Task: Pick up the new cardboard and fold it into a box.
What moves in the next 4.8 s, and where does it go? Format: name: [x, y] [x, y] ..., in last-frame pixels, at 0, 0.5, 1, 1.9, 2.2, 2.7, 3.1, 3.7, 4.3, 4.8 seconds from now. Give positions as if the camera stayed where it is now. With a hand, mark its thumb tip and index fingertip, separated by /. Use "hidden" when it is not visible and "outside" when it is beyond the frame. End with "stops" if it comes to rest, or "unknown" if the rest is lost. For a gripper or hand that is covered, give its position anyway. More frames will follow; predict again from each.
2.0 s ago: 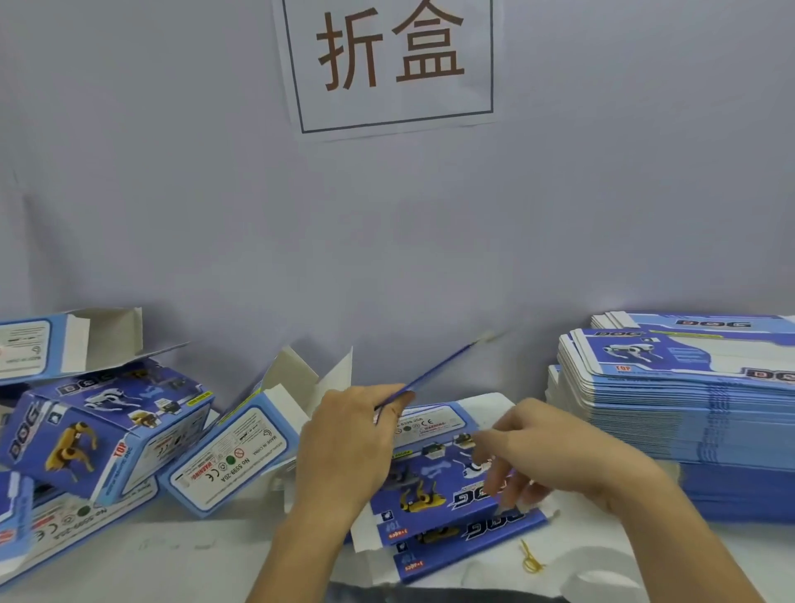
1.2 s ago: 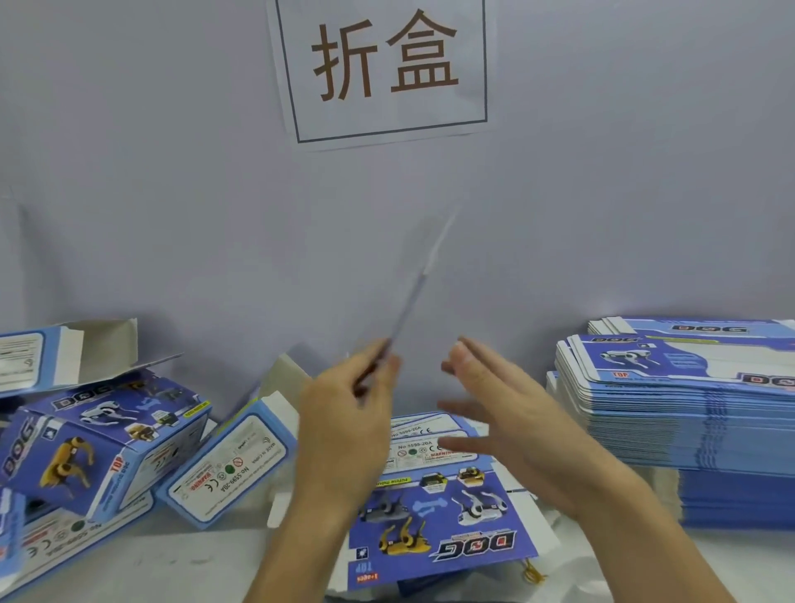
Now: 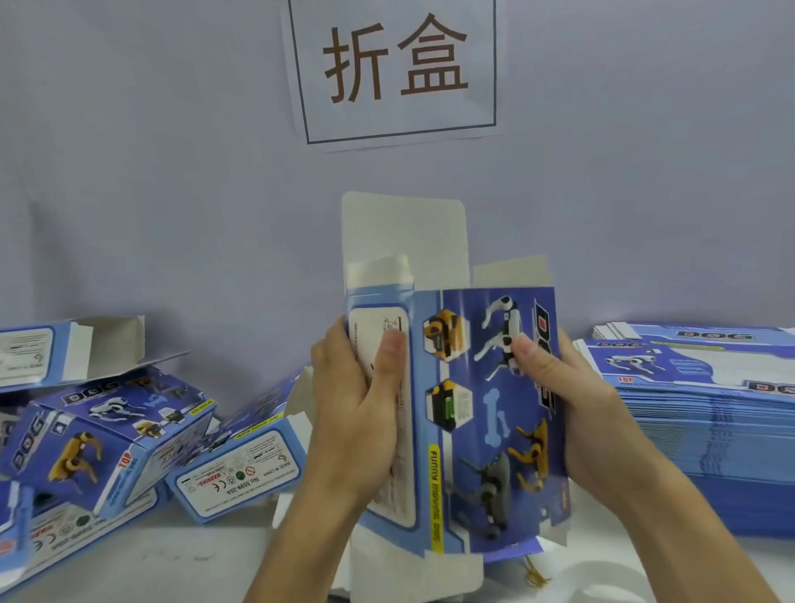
blue robot-dog cardboard box: [457, 416] [455, 432] [448, 420] [457, 459] [451, 455] [446, 444] [452, 454] [449, 455] [465, 459] [456, 457]
left hand: [391, 325]/[385, 314] [434, 340]/[420, 300] [442, 314]/[366, 275] [354, 338]/[368, 301] [339, 312]/[369, 318] [400, 347]/[386, 309] [392, 294]/[385, 325] [405, 345]/[397, 345] [385, 314]/[407, 311] [373, 342]/[402, 349]
right hand: [516, 346]/[490, 313] [494, 345]/[494, 332] [460, 352]/[508, 250] [509, 325]/[491, 279] [535, 305]/[497, 327] [501, 342]/[478, 316] [511, 305]/[471, 328] [492, 340]/[480, 338] [499, 339]/[496, 330] [502, 344]/[481, 334]

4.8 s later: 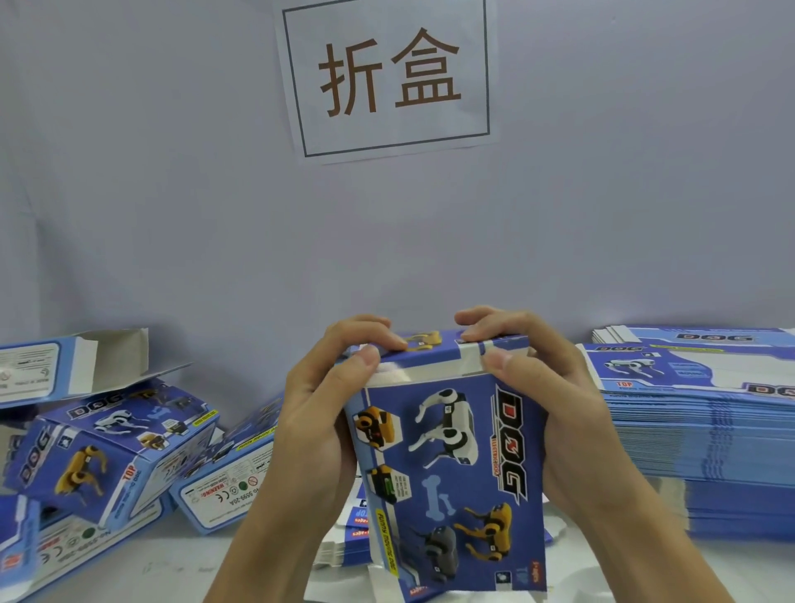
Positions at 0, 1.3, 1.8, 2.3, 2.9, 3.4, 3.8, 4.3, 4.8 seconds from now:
blue robot-dog cardboard box: [450, 466] [460, 462] [323, 359] [472, 328] [416, 472] [441, 501] [430, 494] stops
left hand: [368, 354]/[396, 360] [427, 372]/[423, 351] [219, 353]/[221, 376] [426, 380]/[401, 383] [377, 358]/[328, 311] [370, 378]/[386, 363] [341, 376]/[368, 386] [382, 392]/[401, 392] [389, 396]/[385, 367]
right hand: [493, 354]/[472, 344] [502, 345]/[482, 348] [457, 352]/[448, 388] [515, 333]/[591, 319] [436, 393]/[462, 307] [475, 378]/[469, 352] [505, 355]/[464, 383] [482, 383]/[447, 372] [477, 397]/[453, 362]

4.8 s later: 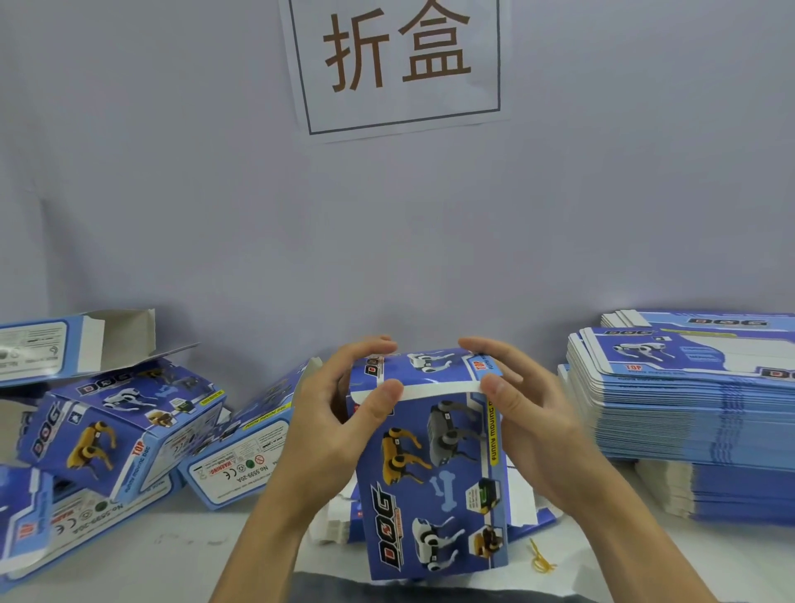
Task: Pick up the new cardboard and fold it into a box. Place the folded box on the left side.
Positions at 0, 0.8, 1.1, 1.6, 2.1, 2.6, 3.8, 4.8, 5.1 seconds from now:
blue robot-dog cardboard box: [432, 466] [437, 466] [438, 466] [437, 454] [476, 476] [23, 244] hidden hidden hidden
blue robot-dog cardboard box: [440, 467] [440, 467] [440, 467] [440, 467] [440, 467] [440, 467] [402, 351] [437, 357] [511, 331]
left hand: [395, 375]/[392, 346] [418, 389]/[416, 363] [421, 379]/[409, 370] [434, 419]/[386, 335] [443, 483]/[443, 418] [361, 348]/[337, 345] [334, 333]/[352, 331] [438, 341]/[407, 324] [518, 399]/[501, 312]
right hand: [484, 377]/[460, 342] [464, 376]/[454, 353] [458, 370]/[456, 355] [502, 351]/[489, 330] [551, 329]/[524, 324] [539, 368]/[516, 363] [501, 341]/[516, 306] [491, 335]/[496, 278] [448, 346]/[495, 269]

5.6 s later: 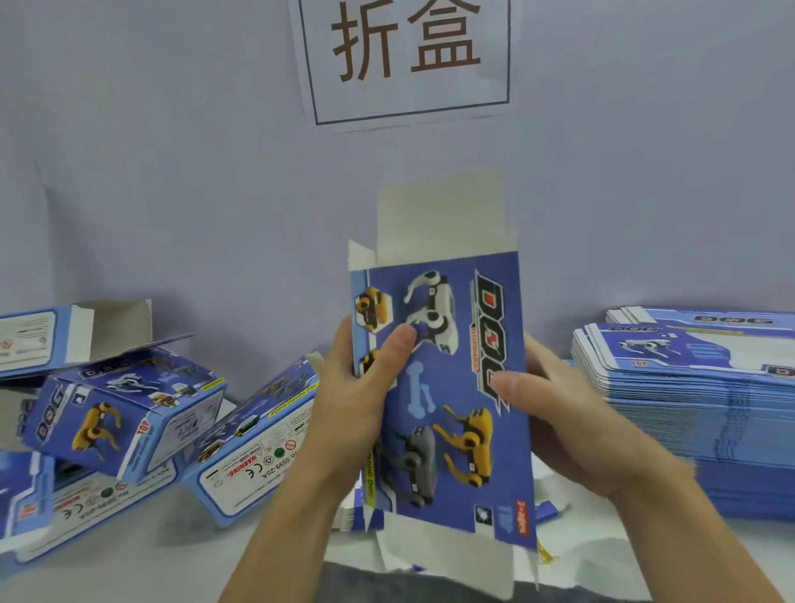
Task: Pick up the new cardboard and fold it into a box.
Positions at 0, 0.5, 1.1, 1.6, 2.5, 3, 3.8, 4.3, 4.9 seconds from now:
blue robot-dog cardboard box: [445, 398] [482, 417] [457, 427] [464, 434] [465, 415] [453, 419] [446, 423] [457, 426] [476, 421]
left hand: [417, 331]/[408, 305] [459, 354]/[407, 276] [393, 306]/[408, 326] [394, 326]/[394, 277] [396, 309]/[396, 306] [353, 299]/[374, 302] [388, 305]/[396, 307] [438, 316]/[419, 304] [391, 297]/[421, 303]
right hand: [484, 391]/[455, 331] [512, 319]/[526, 264] [526, 298]/[476, 303] [519, 324]/[491, 293] [514, 305]/[487, 295] [511, 306]/[468, 288] [516, 317]/[491, 304] [527, 309]/[504, 309] [531, 312]/[509, 307]

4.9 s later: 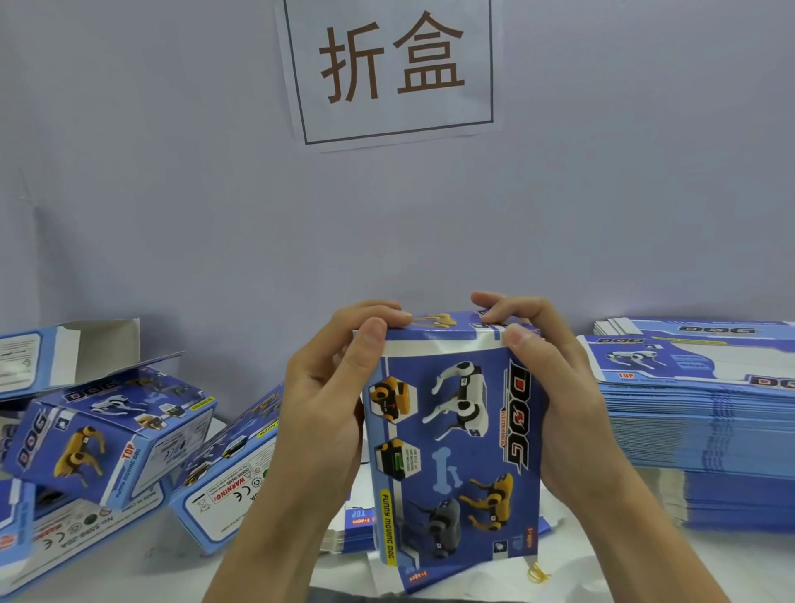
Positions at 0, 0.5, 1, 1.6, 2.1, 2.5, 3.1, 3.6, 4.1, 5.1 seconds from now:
blue robot-dog cardboard box: [453, 445] [447, 440] [445, 437] [316, 337] [481, 350] [428, 451] [441, 506] [444, 506] [442, 503] [184, 142]
left hand: [374, 319]/[404, 323] [396, 339]/[407, 317] [392, 330]/[400, 346] [221, 334]/[196, 375] [475, 407]/[462, 400] [386, 358]/[350, 318] [378, 366]/[401, 400] [373, 380]/[389, 386] [400, 406]/[399, 385] [257, 336]/[228, 309]
right hand: [512, 332]/[492, 326] [501, 331]/[486, 324] [479, 337]/[480, 337] [455, 342]/[448, 367] [507, 331]/[575, 319] [447, 430]/[475, 327] [482, 356]/[439, 386] [491, 379]/[465, 384] [469, 401]/[467, 371] [559, 381]/[530, 367]

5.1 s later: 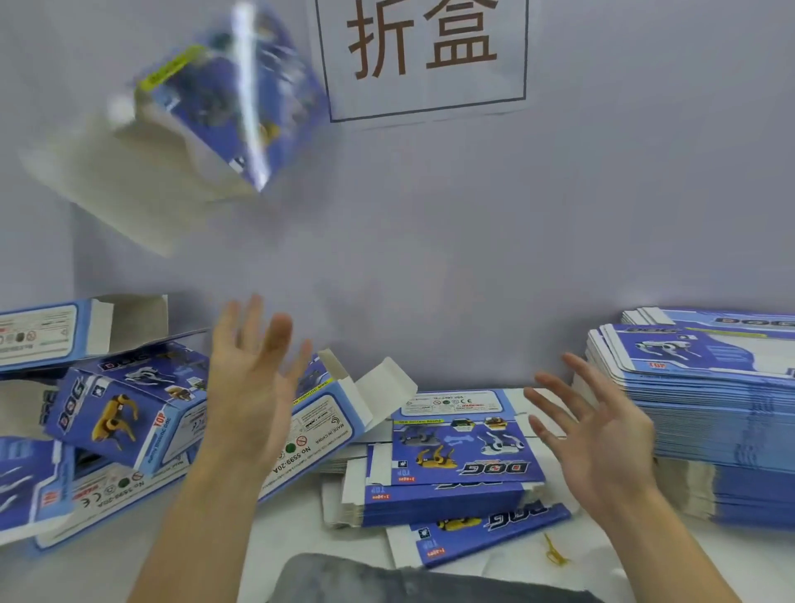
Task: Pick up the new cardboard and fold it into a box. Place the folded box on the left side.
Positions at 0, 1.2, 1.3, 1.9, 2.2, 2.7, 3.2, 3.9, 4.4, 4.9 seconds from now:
blue robot-dog cardboard box: [217, 112] [83, 266] stops
blue robot-dog cardboard box: [453, 445] [409, 301] [419, 295] [490, 349] [499, 349] [483, 356] [470, 381] [468, 411] [471, 432] [468, 417]
left hand: [288, 308]/[255, 285] [369, 354]/[373, 348] [418, 360]/[416, 338] [428, 351]/[412, 329] [469, 370]/[409, 314] [502, 394]/[435, 329] [467, 343]/[406, 296] [432, 314]/[419, 313] [400, 332]/[365, 264] [417, 324]/[404, 310]
right hand: [587, 367]/[557, 353] [492, 373]/[486, 355] [478, 360]/[476, 333] [530, 370]/[530, 337] [538, 343]/[554, 299] [515, 338]/[543, 280] [484, 346]/[514, 270] [474, 360]/[494, 304] [524, 325]/[512, 256] [524, 331]/[507, 298]

